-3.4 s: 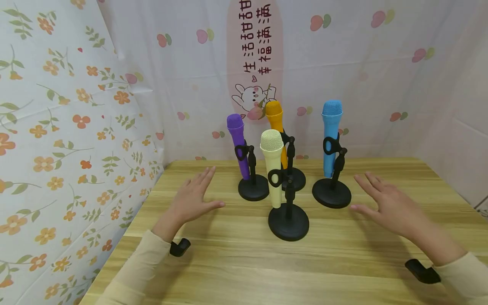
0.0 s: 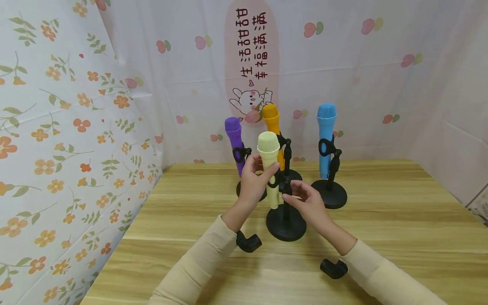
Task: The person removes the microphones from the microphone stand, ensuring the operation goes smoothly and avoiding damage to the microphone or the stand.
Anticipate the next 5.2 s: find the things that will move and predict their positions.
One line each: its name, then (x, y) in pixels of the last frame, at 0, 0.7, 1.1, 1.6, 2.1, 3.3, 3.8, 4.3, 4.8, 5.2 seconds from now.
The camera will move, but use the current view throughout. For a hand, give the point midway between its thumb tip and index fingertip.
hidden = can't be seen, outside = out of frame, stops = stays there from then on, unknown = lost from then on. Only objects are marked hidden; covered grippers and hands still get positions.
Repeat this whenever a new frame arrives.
cream toy microphone: (271, 169) (271, 169) (271, 169) (269, 171) (268, 171) (264, 166) (263, 166) (264, 165) stops
left hand: (275, 160) (276, 160) (275, 160) (273, 162) (271, 161) (266, 157) (266, 156) (266, 155) (264, 154) (262, 152)

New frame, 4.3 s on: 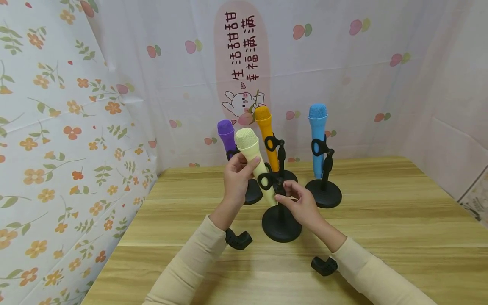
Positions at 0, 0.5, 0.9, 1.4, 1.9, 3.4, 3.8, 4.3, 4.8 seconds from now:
cream toy microphone: (257, 166) (256, 165) (254, 163) (252, 164) (249, 163) (236, 175) (235, 180) (228, 189) (219, 195)
left hand: (259, 157) (257, 155) (255, 153) (252, 153) (249, 154) (233, 161) (232, 167) (226, 175) (215, 180)

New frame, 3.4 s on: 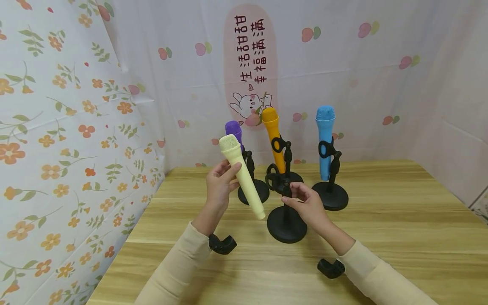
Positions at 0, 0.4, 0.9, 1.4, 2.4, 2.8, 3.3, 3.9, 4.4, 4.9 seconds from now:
cream toy microphone: (243, 175) (242, 180) (235, 189) (225, 195) (192, 215) (176, 223) (158, 230) (150, 241) (146, 246) (144, 255)
black microphone stand: (287, 206) (287, 206) (287, 205) (287, 205) (266, 199) (253, 195) (240, 193) (226, 190) (216, 185) (212, 185)
left hand: (241, 161) (240, 167) (233, 175) (222, 180) (193, 197) (178, 202) (161, 210) (157, 221) (155, 227) (153, 235)
right hand: (287, 194) (288, 194) (288, 195) (288, 195) (268, 186) (253, 182) (238, 180) (223, 177) (212, 174) (208, 173)

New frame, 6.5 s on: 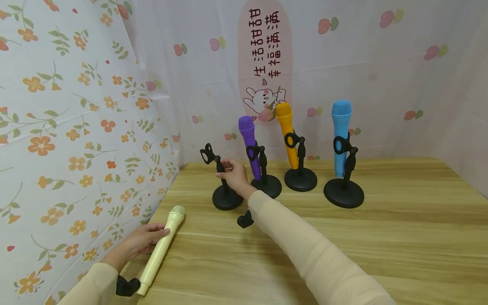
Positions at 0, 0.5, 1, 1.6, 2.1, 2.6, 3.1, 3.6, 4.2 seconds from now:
left hand: (170, 229) (170, 229) (169, 228) (170, 227) (168, 225) (166, 211) (176, 196) (199, 187) (225, 174)
right hand: (220, 169) (220, 169) (220, 168) (222, 168) (225, 169) (231, 170) (241, 171) (251, 169) (267, 169)

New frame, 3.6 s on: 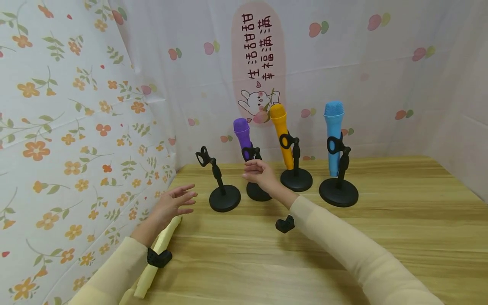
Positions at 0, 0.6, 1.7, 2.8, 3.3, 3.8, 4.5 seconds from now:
left hand: (195, 189) (221, 175) (240, 147) (246, 138) (247, 138) (247, 137) (252, 138)
right hand: (246, 170) (262, 170) (268, 168) (260, 162) (259, 161) (260, 161) (264, 162)

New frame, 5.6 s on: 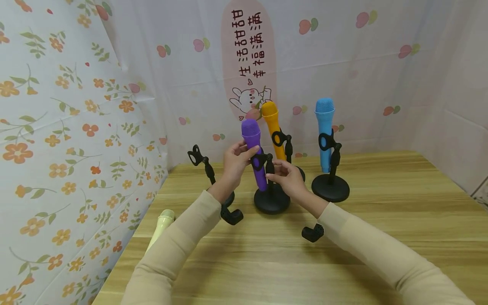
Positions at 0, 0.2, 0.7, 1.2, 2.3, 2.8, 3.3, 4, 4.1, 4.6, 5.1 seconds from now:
purple toy microphone: (256, 155) (259, 158) (266, 164) (273, 170) (274, 176) (273, 177) (273, 176) (273, 177) (273, 176) (272, 176) (270, 172)
black microphone stand: (271, 183) (274, 186) (281, 194) (287, 200) (290, 206) stops
left hand: (258, 143) (261, 145) (269, 152) (276, 158) (278, 165) (276, 165) (277, 165) (277, 167) (277, 167) (275, 165) (273, 161)
right hand: (271, 168) (275, 172) (282, 179) (290, 186) (292, 193) stops

